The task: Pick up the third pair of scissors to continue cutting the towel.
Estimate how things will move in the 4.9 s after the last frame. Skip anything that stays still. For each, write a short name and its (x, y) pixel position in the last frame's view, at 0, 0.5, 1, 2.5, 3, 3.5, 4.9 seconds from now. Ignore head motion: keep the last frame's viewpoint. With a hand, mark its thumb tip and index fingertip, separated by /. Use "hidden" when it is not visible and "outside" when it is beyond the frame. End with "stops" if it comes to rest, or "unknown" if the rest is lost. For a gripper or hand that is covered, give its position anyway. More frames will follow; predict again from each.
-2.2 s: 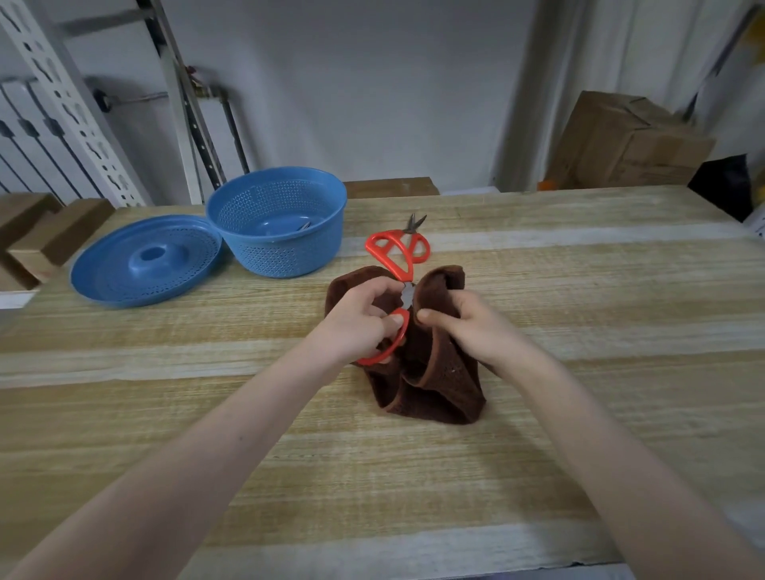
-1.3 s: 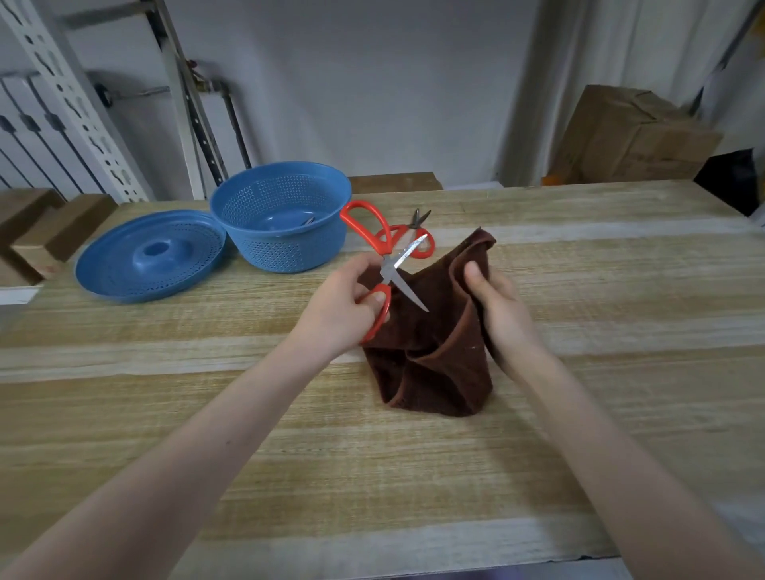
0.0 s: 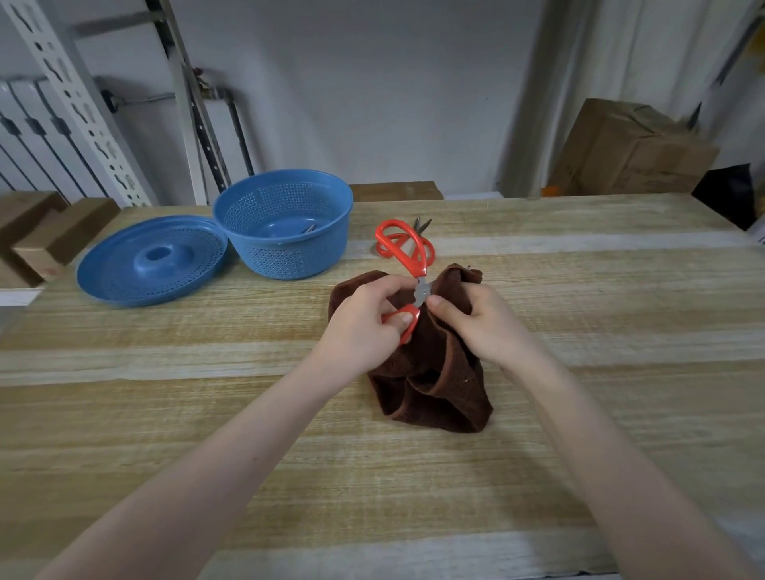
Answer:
red-handled scissors: (420, 289) (405, 268) (414, 286) (367, 268) (331, 243) (374, 239) (413, 248)
brown towel: (427, 360) (439, 345) (427, 358) (427, 363) (428, 361) (447, 339) (437, 364)
left hand: (408, 310)/(420, 278) (393, 293)/(406, 256) (406, 307)/(418, 269) (358, 288)/(369, 259) (324, 264)/(333, 234) (367, 257)/(374, 226) (400, 272)/(420, 237)
right hand: (427, 293)/(426, 309) (464, 272)/(451, 279) (418, 284)/(419, 304) (428, 327)/(426, 327) (389, 308)/(400, 319) (455, 245)/(456, 260) (415, 250)/(414, 280)

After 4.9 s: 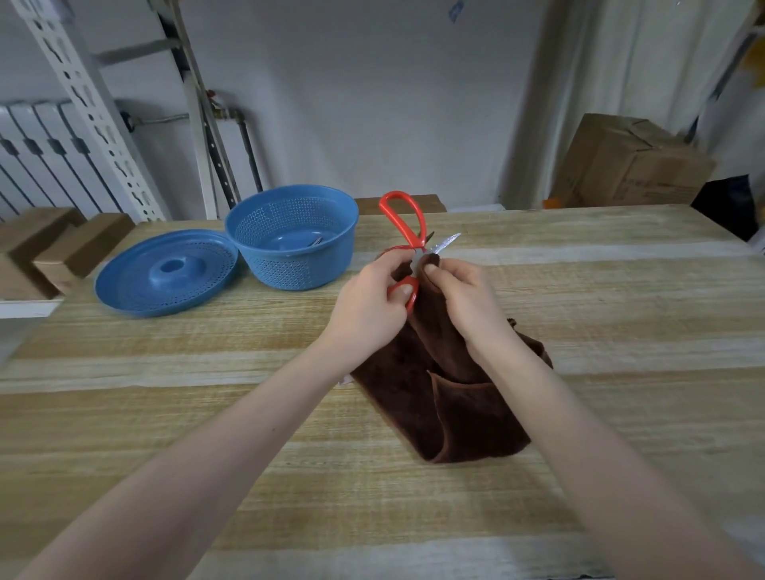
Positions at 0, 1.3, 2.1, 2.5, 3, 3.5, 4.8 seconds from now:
red-handled scissors: (416, 259) (416, 254) (420, 256) (405, 276) (416, 265) (400, 260) (397, 267)
brown towel: (440, 371) (444, 373) (443, 370) (448, 373) (441, 372) (443, 372) (442, 389)
left hand: (404, 282)/(423, 249) (407, 281)/(419, 248) (408, 282)/(424, 246) (391, 296)/(403, 264) (404, 291)/(419, 251) (394, 279)/(402, 249) (383, 290)/(392, 259)
right hand: (418, 261)/(418, 290) (427, 270)/(428, 291) (440, 270)/(424, 274) (449, 275)/(442, 285) (420, 270)/(411, 297) (435, 278)/(422, 294) (435, 299)/(432, 322)

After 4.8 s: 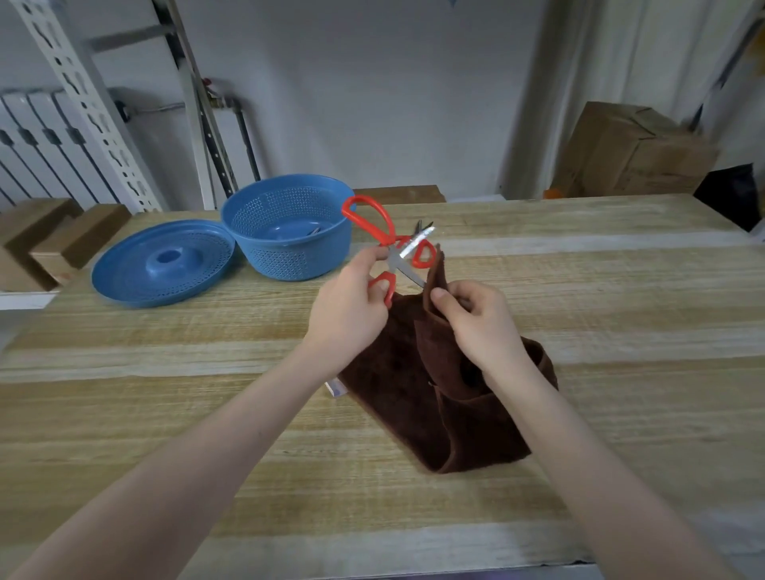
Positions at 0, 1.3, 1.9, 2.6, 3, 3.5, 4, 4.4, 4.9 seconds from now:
red-handled scissors: (393, 256) (392, 255) (405, 276) (414, 292) (404, 284) (404, 307) (405, 282) (409, 292) (420, 290)
brown towel: (439, 378) (441, 367) (453, 348) (458, 361) (452, 361) (459, 373) (445, 370) (436, 375) (429, 373)
left hand: (379, 279)/(388, 248) (377, 280)/(392, 246) (384, 295)/(409, 259) (394, 311)/(409, 277) (385, 303)/(393, 299) (390, 327)/(414, 241) (393, 309)/(401, 230) (398, 316)/(408, 236) (412, 313)/(423, 233)
right hand: (432, 289)/(429, 311) (491, 262)/(470, 272) (479, 233)/(449, 248) (445, 263)/(448, 289) (436, 264)/(441, 281) (430, 287)/(426, 301) (476, 281)/(453, 280) (420, 300)/(408, 299) (430, 285)/(415, 286)

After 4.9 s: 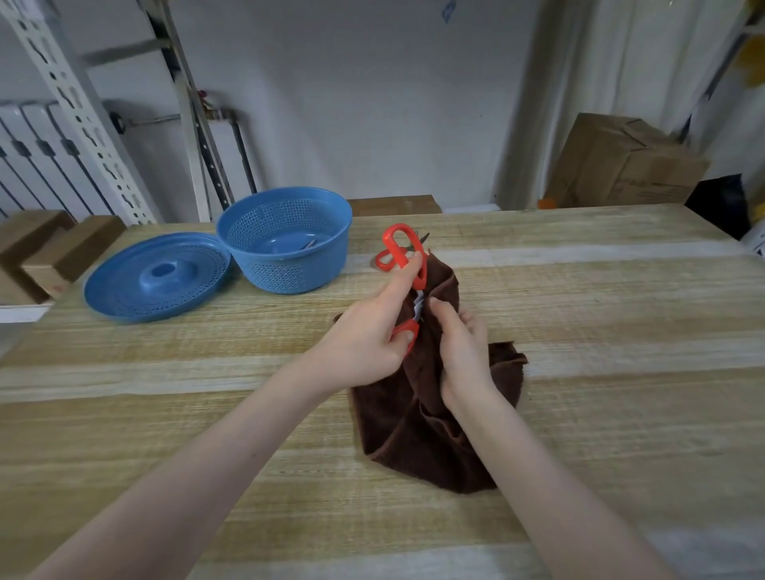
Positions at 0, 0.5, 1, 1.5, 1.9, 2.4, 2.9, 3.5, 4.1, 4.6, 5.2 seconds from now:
red-handled scissors: (417, 305) (409, 306) (397, 297) (396, 296) (402, 297) (401, 296) (405, 302) (403, 304) (413, 306) (412, 313) (415, 300)
brown towel: (427, 389) (422, 391) (427, 388) (439, 366) (439, 366) (438, 362) (444, 362) (443, 363) (451, 356) (450, 361) (451, 354)
left hand: (409, 328)/(420, 248) (403, 329)/(412, 251) (388, 318)/(391, 239) (393, 322)/(416, 242) (396, 315)/(407, 234) (399, 316)/(408, 237) (401, 320)/(413, 243) (395, 323)/(407, 249) (395, 322)/(408, 246) (400, 325)/(413, 247) (397, 319)/(409, 245)
right hand: (427, 300)/(412, 301) (408, 300)/(401, 299) (433, 299)/(412, 312) (409, 287)/(424, 282) (419, 274)/(434, 302) (409, 277)/(418, 299) (413, 290)/(411, 299) (418, 295)/(412, 300) (433, 273)/(426, 279) (421, 297)/(416, 304) (452, 267)/(447, 278)

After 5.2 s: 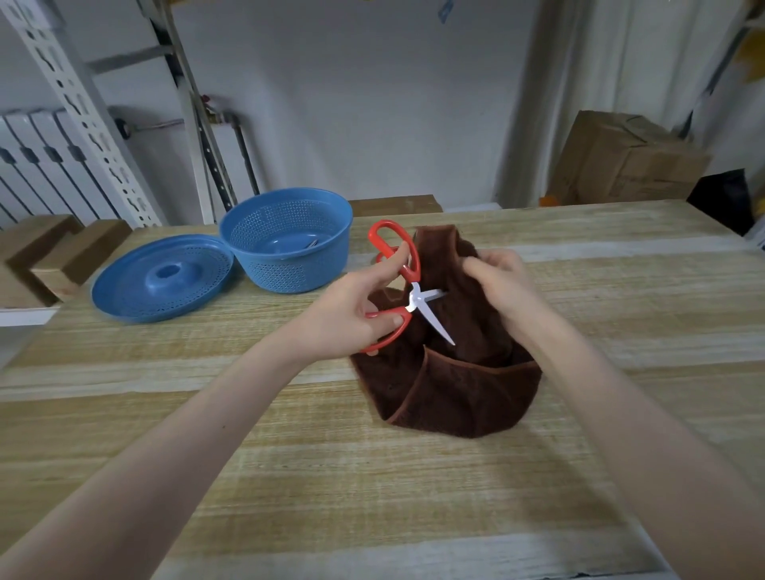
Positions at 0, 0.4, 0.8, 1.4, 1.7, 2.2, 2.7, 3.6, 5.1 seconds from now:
red-handled scissors: (414, 297) (410, 299) (409, 309) (411, 304) (411, 306) (413, 307) (409, 309) (412, 314) (409, 306)
left hand: (395, 315)/(406, 242) (401, 316)/(415, 238) (399, 326)/(418, 248) (397, 317)/(412, 244) (401, 319)/(415, 244) (404, 323)/(419, 250) (396, 327)/(408, 257) (392, 333)/(407, 259) (395, 326)/(407, 252)
right hand: (449, 263)/(445, 275) (416, 290)/(419, 296) (415, 299)/(414, 305) (422, 293)/(418, 301) (423, 303)/(414, 298) (426, 300)/(419, 300) (425, 304)/(416, 307) (428, 311)/(419, 307) (422, 302)/(420, 301)

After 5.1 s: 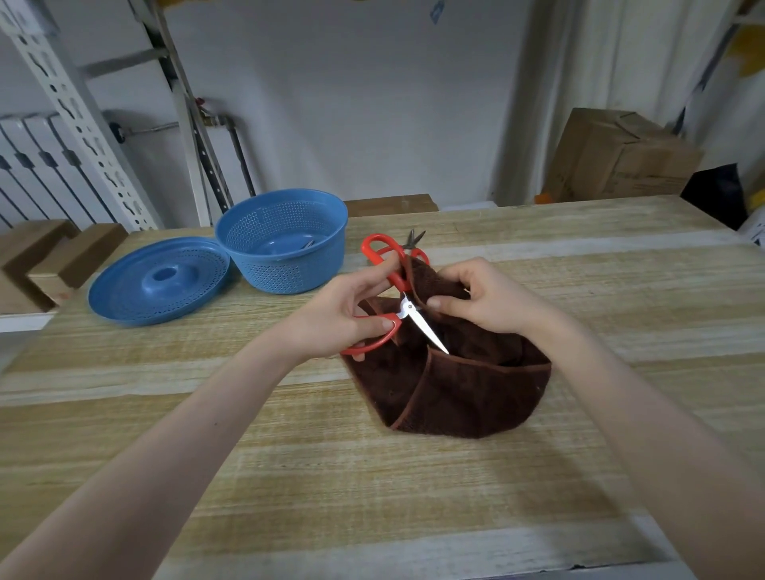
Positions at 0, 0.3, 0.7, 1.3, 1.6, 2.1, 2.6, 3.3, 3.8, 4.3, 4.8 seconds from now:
brown towel: (449, 359) (444, 359) (445, 364) (445, 359) (443, 360) (441, 363) (444, 362) (441, 366) (444, 370) (441, 364) (419, 378)
left hand: (391, 325)/(402, 251) (392, 324)/(402, 253) (400, 334)/(412, 259) (400, 321)/(414, 244) (398, 324)/(410, 247) (393, 320)/(408, 247) (387, 319)/(394, 247) (379, 323)/(392, 250) (383, 332)/(397, 260) (374, 324)/(380, 251) (382, 324)/(379, 242)
right hand: (418, 300)/(416, 299) (407, 296)/(413, 299) (405, 304)/(412, 312) (406, 292)/(408, 298) (408, 295)/(402, 293) (425, 286)/(420, 293) (429, 271)/(427, 282) (415, 299)/(412, 302) (416, 311)/(412, 311) (427, 284)/(420, 289) (452, 269)/(411, 283)

